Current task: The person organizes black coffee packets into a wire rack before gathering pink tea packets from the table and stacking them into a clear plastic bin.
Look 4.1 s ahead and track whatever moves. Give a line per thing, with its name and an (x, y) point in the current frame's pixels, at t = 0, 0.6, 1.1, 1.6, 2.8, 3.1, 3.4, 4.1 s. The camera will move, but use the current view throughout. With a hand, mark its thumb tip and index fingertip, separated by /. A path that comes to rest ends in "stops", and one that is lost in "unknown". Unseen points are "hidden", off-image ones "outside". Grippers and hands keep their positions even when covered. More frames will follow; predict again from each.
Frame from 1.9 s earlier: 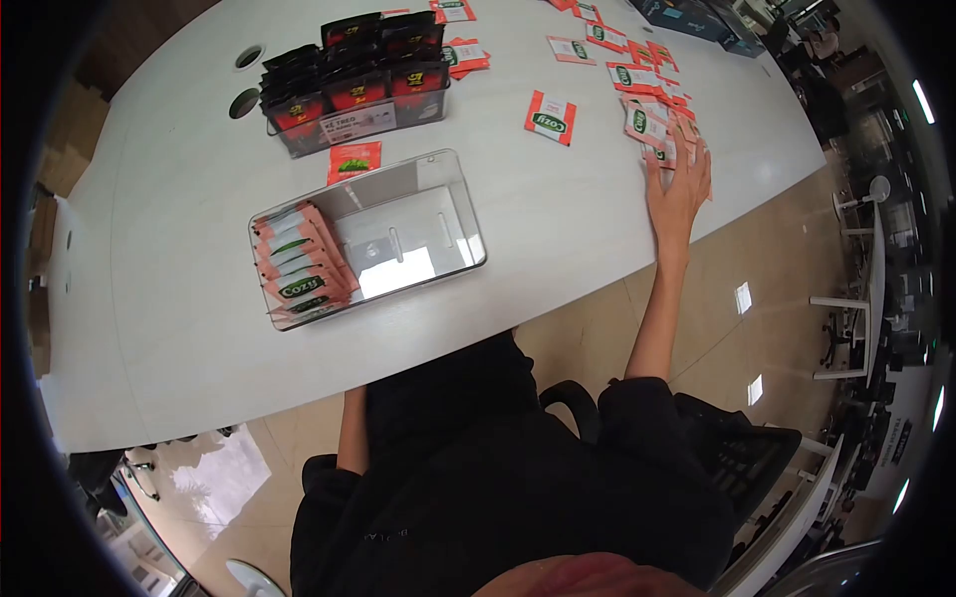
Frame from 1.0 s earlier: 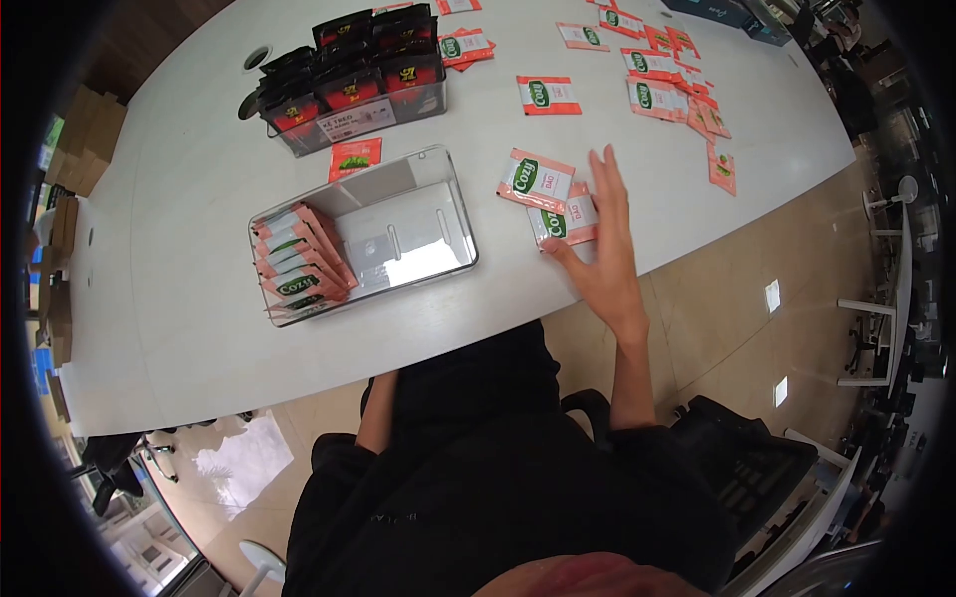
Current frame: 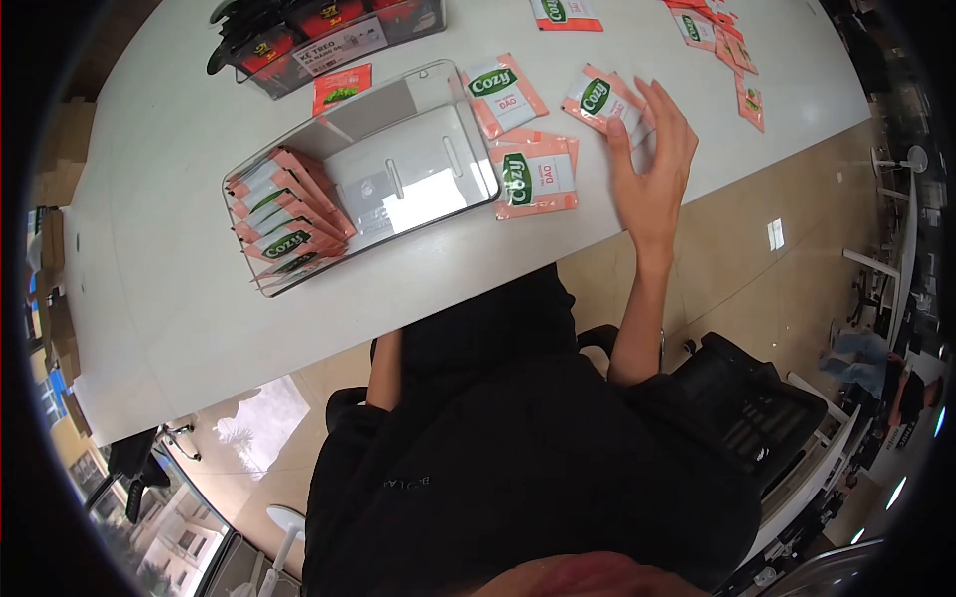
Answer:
pink Cozy tea packet: (535, 176) (535, 176) (535, 176) (521, 155) hidden hidden hidden hidden
small stack of pink Cozy tea packets: (605, 101) (615, 132) (526, 163) (516, 202) (192, 329) (204, 287) (203, 307) (244, 286)
left hand: (447, 301)/(439, 268) (444, 295)/(436, 263) (445, 295)/(436, 264) (446, 301)/(437, 269) (304, 258)/(252, 249) (281, 266)/(227, 243) (274, 269)/(225, 242) (261, 268)/(217, 250)
right hand: (611, 123)/(632, 87) (623, 149)/(640, 117) (533, 226)/(532, 159) (531, 237)/(521, 174) (279, 261)/(276, 167) (290, 234)/(266, 204) (314, 234)/(270, 209) (338, 231)/(309, 202)

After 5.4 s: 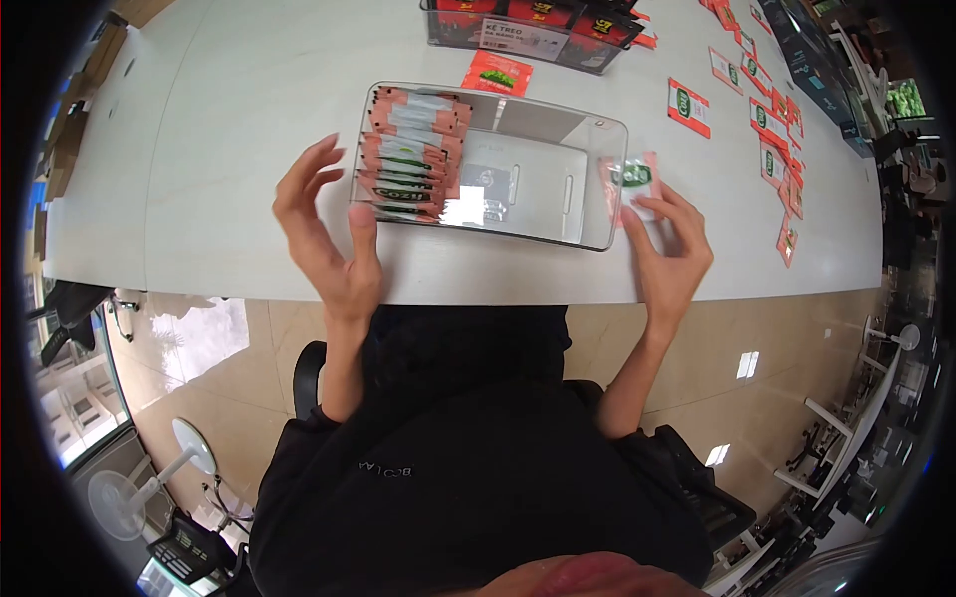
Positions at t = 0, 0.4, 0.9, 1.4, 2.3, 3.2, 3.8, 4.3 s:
pink Cozy tea packet: (630, 184) (706, 206) (491, 146) (508, 122) (433, 110) stops
pink Cozy tea packet: (787, 242) (787, 242) (787, 242) (787, 242) (787, 242) (776, 235) (573, 302) (530, 168)
left hand: (365, 198)/(304, 151) (354, 185)/(346, 141) (377, 195)/(368, 146) (387, 196)/(369, 146) (399, 195)/(384, 147) (555, 313)/(543, 315) (563, 307)/(567, 282) (597, 275)/(572, 217)
right hand: (633, 210)/(642, 198) (703, 216)/(770, 208) (495, 157)/(502, 140) (544, 128)/(545, 110) (526, 146)/(513, 85) (767, 246)/(770, 232) (573, 309)/(591, 314) (532, 237)/(561, 175)

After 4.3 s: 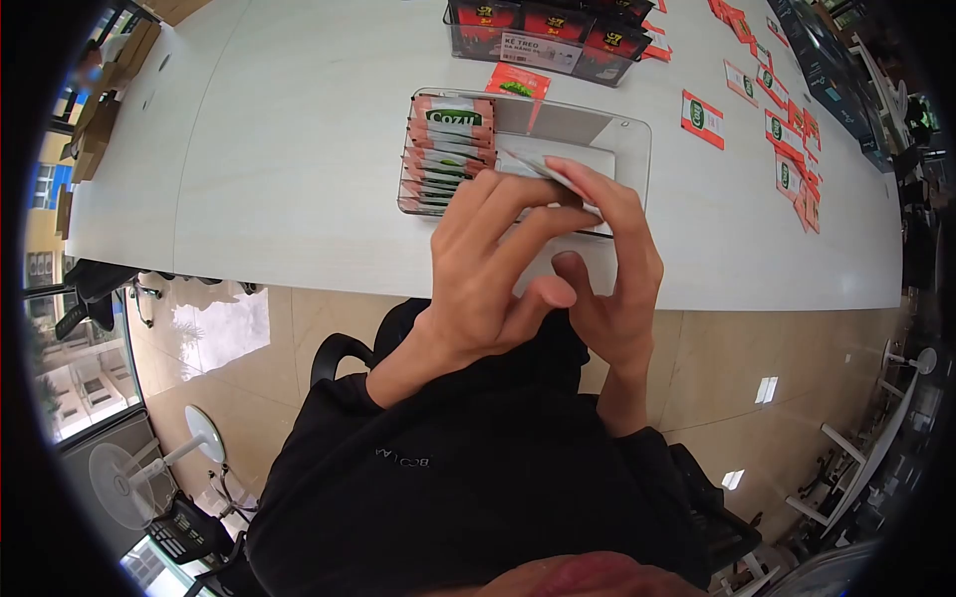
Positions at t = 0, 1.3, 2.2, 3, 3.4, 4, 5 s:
small stack of pink Cozy tea packets: (787, 176) (787, 176) (732, 249) (646, 248) (641, 274) (639, 268) (656, 252)
pink Cozy tea packet: hidden hidden (785, 178) (785, 178) (785, 178) (771, 181) (696, 262)
left hand: (596, 266)/(576, 214) (629, 277)/(643, 271) (648, 301)/(663, 266) (645, 261)/(640, 253) (645, 277)/(642, 254) (645, 273)/(632, 250) (654, 259)/(653, 232)
right hand: (542, 234)/(565, 174) (681, 134)/(697, 123) (750, 271)/(754, 261) (706, 291)/(715, 290) (648, 285)/(689, 263) (760, 203)/(760, 192) (684, 266)/(707, 229)

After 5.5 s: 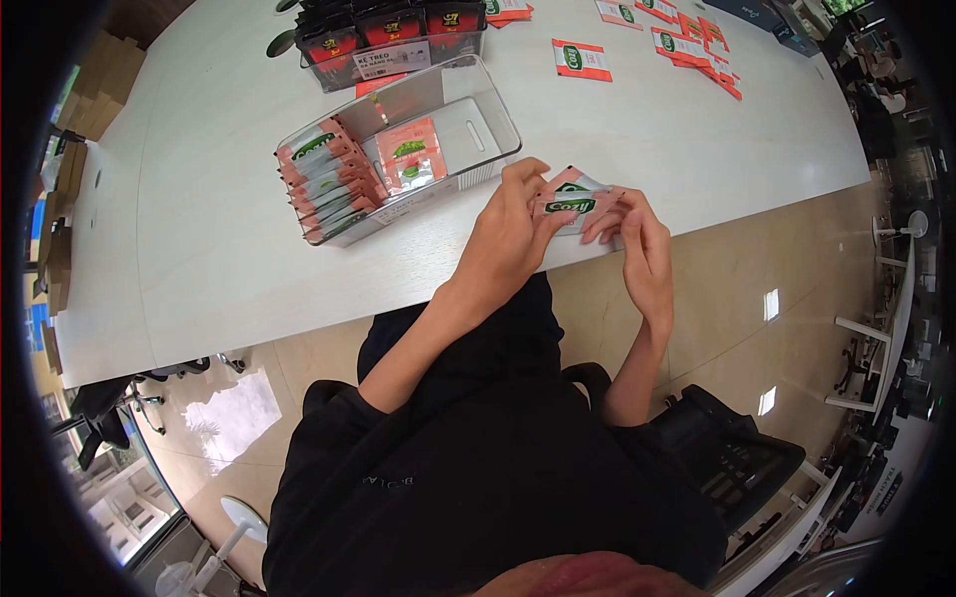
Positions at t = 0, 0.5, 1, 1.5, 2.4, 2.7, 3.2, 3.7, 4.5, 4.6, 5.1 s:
pink Cozy tea packet: (411, 155) (411, 155) (411, 155) (411, 155) (411, 155) (415, 166) (410, 151) (382, 137) hidden hidden hidden
small stack of pink Cozy tea packets: (572, 204) (543, 191) (403, 107) (404, 108) (415, 109) (417, 107) (420, 103) (401, 90) (401, 128) stops
left hand: (566, 215)/(542, 176) (496, 203)/(517, 178) (357, 108)/(352, 84) (370, 96)/(364, 76) (384, 107)/(379, 69) (386, 108)/(379, 77) (388, 112)/(378, 86) (388, 101)/(378, 71) (258, 87)/(276, 91) (236, 101)/(268, 104) (257, 99)/(286, 117)
right hand: (601, 213)/(597, 198) (567, 198)/(561, 181) (430, 85)/(415, 77) (412, 91)/(406, 71) (476, 165)/(428, 145) (455, 169)/(438, 151) (446, 158)/(448, 147) (406, 127)/(404, 100) (397, 103)/(384, 83) (420, 67)/(411, 49) (619, 18)/(634, 5)

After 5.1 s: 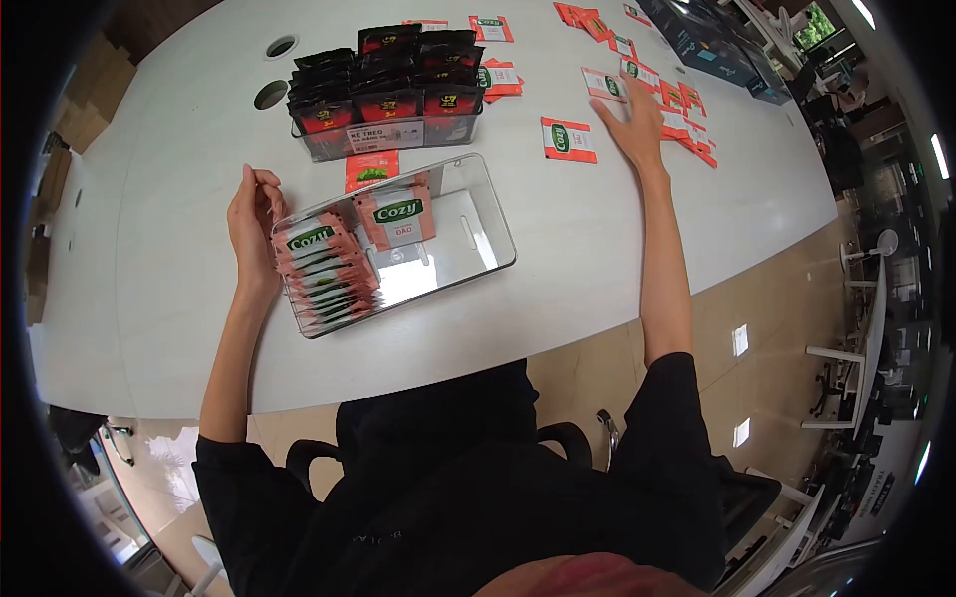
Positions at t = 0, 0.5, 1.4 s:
pink Cozy tea packet: (605, 85) (570, 113) (529, 109)
right hand: (606, 93)/(622, 78) (568, 121)/(587, 90) (546, 108)/(566, 79)

